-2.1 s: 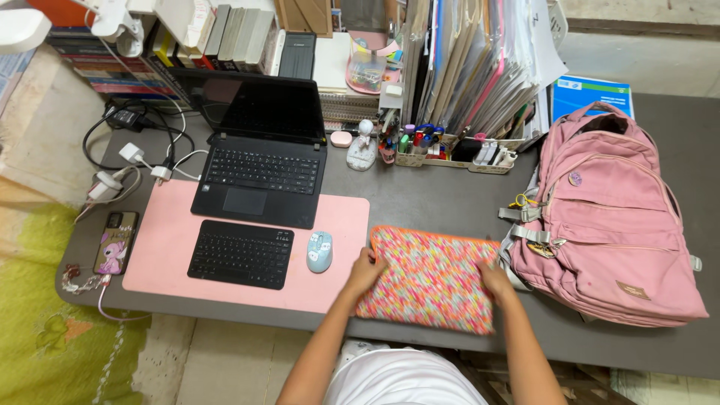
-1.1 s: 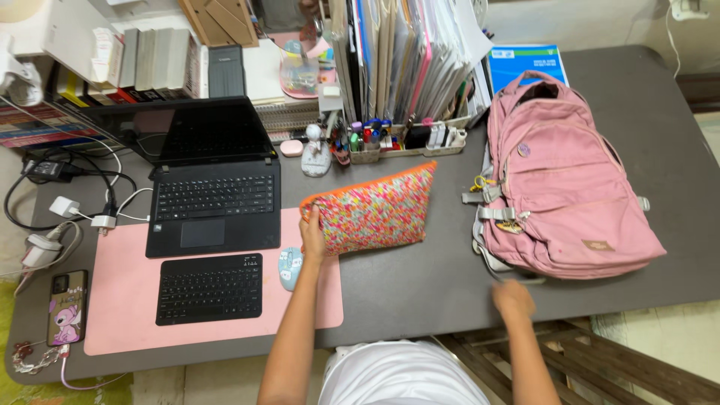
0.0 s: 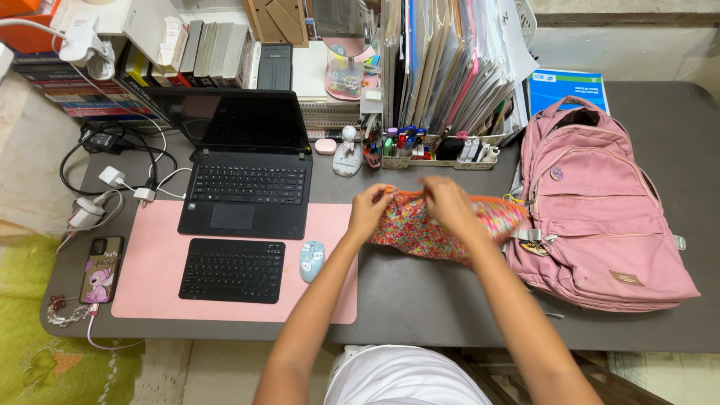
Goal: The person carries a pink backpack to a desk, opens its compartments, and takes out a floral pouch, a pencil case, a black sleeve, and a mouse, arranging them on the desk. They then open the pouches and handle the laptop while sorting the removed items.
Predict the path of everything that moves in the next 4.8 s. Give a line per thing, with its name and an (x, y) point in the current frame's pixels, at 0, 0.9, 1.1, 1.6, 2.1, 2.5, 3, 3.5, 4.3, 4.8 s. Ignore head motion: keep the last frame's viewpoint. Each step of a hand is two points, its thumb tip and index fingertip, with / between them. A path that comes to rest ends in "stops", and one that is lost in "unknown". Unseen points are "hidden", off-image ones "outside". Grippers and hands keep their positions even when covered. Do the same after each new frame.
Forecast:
floral pouch with orange zipper: (433, 228) (397, 222) (407, 219) (423, 222) (414, 222) (418, 227) (409, 234) (385, 262) (376, 260) (384, 236)
clear mesh pencil case with blue zipper: hidden hidden hidden hidden (411, 233) (411, 233) (417, 242) (422, 249) (474, 234) (475, 238)
red and yellow patterned pouch: hidden hidden hidden (404, 216) (404, 216) (404, 216) (391, 240) (395, 225) (449, 243) (457, 223)
black mesh sleeve: hidden hidden hidden (411, 205) (411, 205) (411, 205) (392, 229) (395, 208) (485, 194) (491, 196)
left hand: (392, 194)/(395, 187) (324, 205)/(328, 201) (338, 201)/(341, 191) (353, 217)/(364, 198) (366, 237)/(365, 200) (372, 245)/(368, 197) (367, 251)/(372, 207) (349, 218)/(343, 222) (355, 220)/(356, 216) (378, 193)/(381, 183)
right hand: (429, 192)/(422, 179) (495, 202)/(494, 215) (498, 198)/(496, 210) (504, 210)/(511, 204) (443, 228)/(450, 189) (453, 243)/(445, 206) (415, 233)/(406, 222) (430, 237)/(418, 231) (494, 230)/(514, 209) (420, 274)/(431, 251)

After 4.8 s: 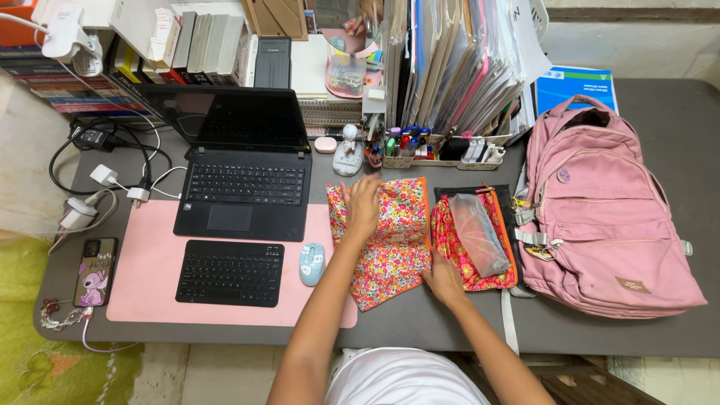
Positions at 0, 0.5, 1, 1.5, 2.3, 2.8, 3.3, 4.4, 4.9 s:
floral pouch with orange zipper: (386, 241) (380, 235) (391, 233) (373, 232) stops
clear mesh pencil case with blue zipper: (478, 234) (478, 234) (472, 229) (429, 223) (420, 218) (402, 232) (395, 231) (411, 242) (389, 227)
left hand: (378, 190)/(381, 180) (405, 288)/(393, 254) (421, 274)/(404, 247) (425, 235)/(422, 221) (428, 261)/(427, 238) (410, 260)/(409, 241) (409, 255)/(411, 242) (387, 280)/(382, 270) (383, 266)/(376, 259)
right hand: (421, 272)/(433, 248) (426, 279)/(432, 272) (480, 253)/(487, 246) (437, 272)/(443, 257) (441, 260)/(439, 248) (435, 255)/(430, 244) (422, 255)/(422, 246) (440, 196)/(440, 191) (413, 210)/(409, 199)

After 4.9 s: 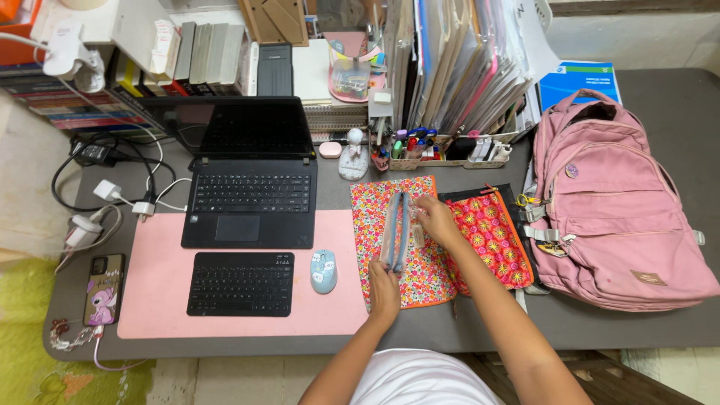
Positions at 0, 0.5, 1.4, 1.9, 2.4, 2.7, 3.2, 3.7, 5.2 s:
clear mesh pencil case with blue zipper: (396, 233) (392, 228) (402, 192) stops
red and yellow patterned pouch: (489, 241) (486, 239) (424, 238) (426, 241) (436, 239) (423, 228) stops
black mesh sleeve: (507, 198) (507, 198) (507, 198) (493, 233) (490, 211) (492, 206) (464, 206) (486, 203) (471, 258)
left hand: (391, 272)/(384, 266) (395, 272)/(376, 258) (378, 246)/(373, 238) (394, 255)/(379, 246) (409, 248)/(396, 237) (437, 239)/(438, 229) (434, 229)/(429, 223) (436, 258)/(431, 228) (438, 252)/(435, 243)
right hand: (419, 215)/(414, 205) (514, 244)/(518, 237) (395, 262)/(394, 251) (512, 250)/(527, 241) (518, 226)/(513, 215) (519, 226)/(516, 213) (428, 286)/(432, 261) (443, 238)/(431, 233) (473, 201)/(464, 194)

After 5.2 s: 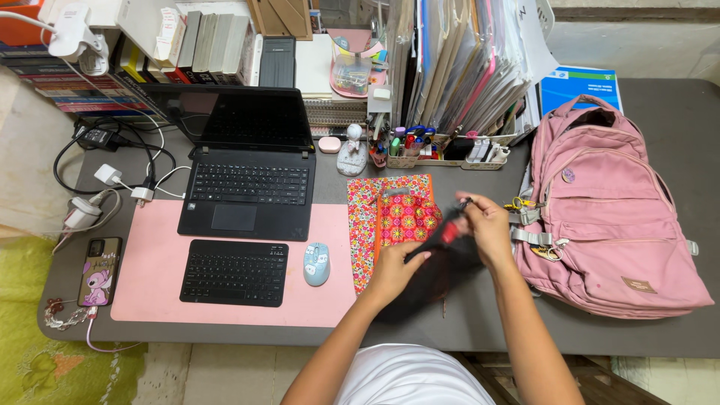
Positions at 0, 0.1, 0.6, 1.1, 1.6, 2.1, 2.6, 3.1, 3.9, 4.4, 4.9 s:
black mesh sleeve: (436, 261) (428, 276) (410, 266) (421, 258) (433, 276) (432, 282) (443, 309) (441, 299) (445, 235) (453, 249) (444, 252)
left hand: (429, 254)/(427, 245) (424, 246)/(424, 244) (424, 249)/(423, 243) (388, 229)/(387, 228) (382, 284)/(406, 243) (392, 249)/(399, 234) (418, 250)/(407, 244) (408, 239)/(414, 230) (426, 225)/(410, 195) (352, 258)/(342, 237) (352, 276)/(341, 255)
right hand: (467, 204)/(458, 197) (457, 210)/(456, 194) (421, 259)/(421, 258) (451, 243)/(441, 243) (462, 246)/(462, 233) (451, 254)/(453, 248) (427, 254)/(428, 246) (428, 245)/(427, 236) (472, 230)/(471, 212) (417, 261)/(429, 239) (411, 264)/(420, 239)

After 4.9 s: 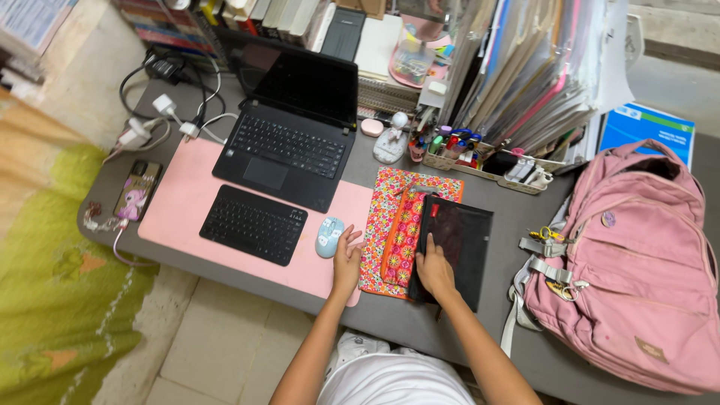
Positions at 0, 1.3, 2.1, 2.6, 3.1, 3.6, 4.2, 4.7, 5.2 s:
black mesh sleeve: (452, 252) (445, 233) stops
black laptop: (290, 124) (290, 124) (290, 124) (279, 111) (272, 111) (242, 119) (248, 128) (256, 134) (70, 55)
left hand: (358, 248)/(353, 226) (205, 228)/(204, 212) (201, 110)/(201, 94) (225, 26)/outside (238, 35)/outside (214, 67)/(218, 62) (206, 157)/(207, 149) (220, 176)/(228, 163) (197, 72)/(176, 56)
right hand: (418, 253)/(433, 233) (315, 236)/(326, 223) (311, 109)/(323, 94) (338, 74)/(343, 39) (339, 79)/(342, 42) (321, 105)/(317, 84) (302, 188)/(303, 179) (309, 201)/(313, 192) (79, 4)/outside

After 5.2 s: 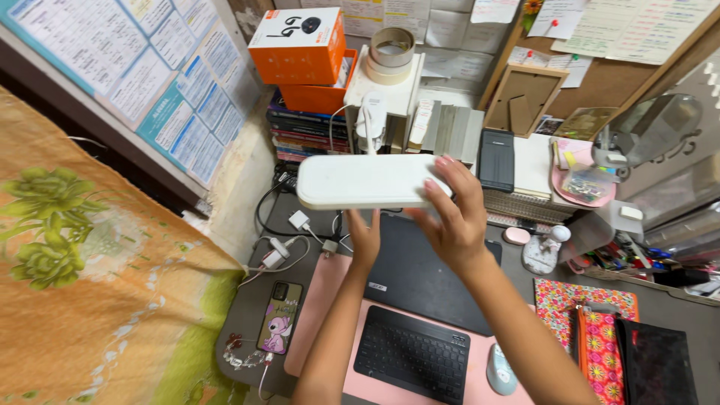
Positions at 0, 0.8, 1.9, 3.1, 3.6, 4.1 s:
white gooseneck desk lamp: (377, 181) outside (421, 21) (366, 121) stops
black laptop charger with cable: (287, 186) (287, 186) (287, 186) (287, 186) (301, 178) (306, 175)
left hand: (376, 211)/(354, 196) (368, 123)/(354, 125) (368, 144)/(349, 136) (365, 234)/(363, 233) (379, 222)/(375, 225) (363, 225)/(359, 214)
right hand: (408, 208)/(429, 184) outside (460, 58)/(484, 16) (484, 299)/(499, 296) stops

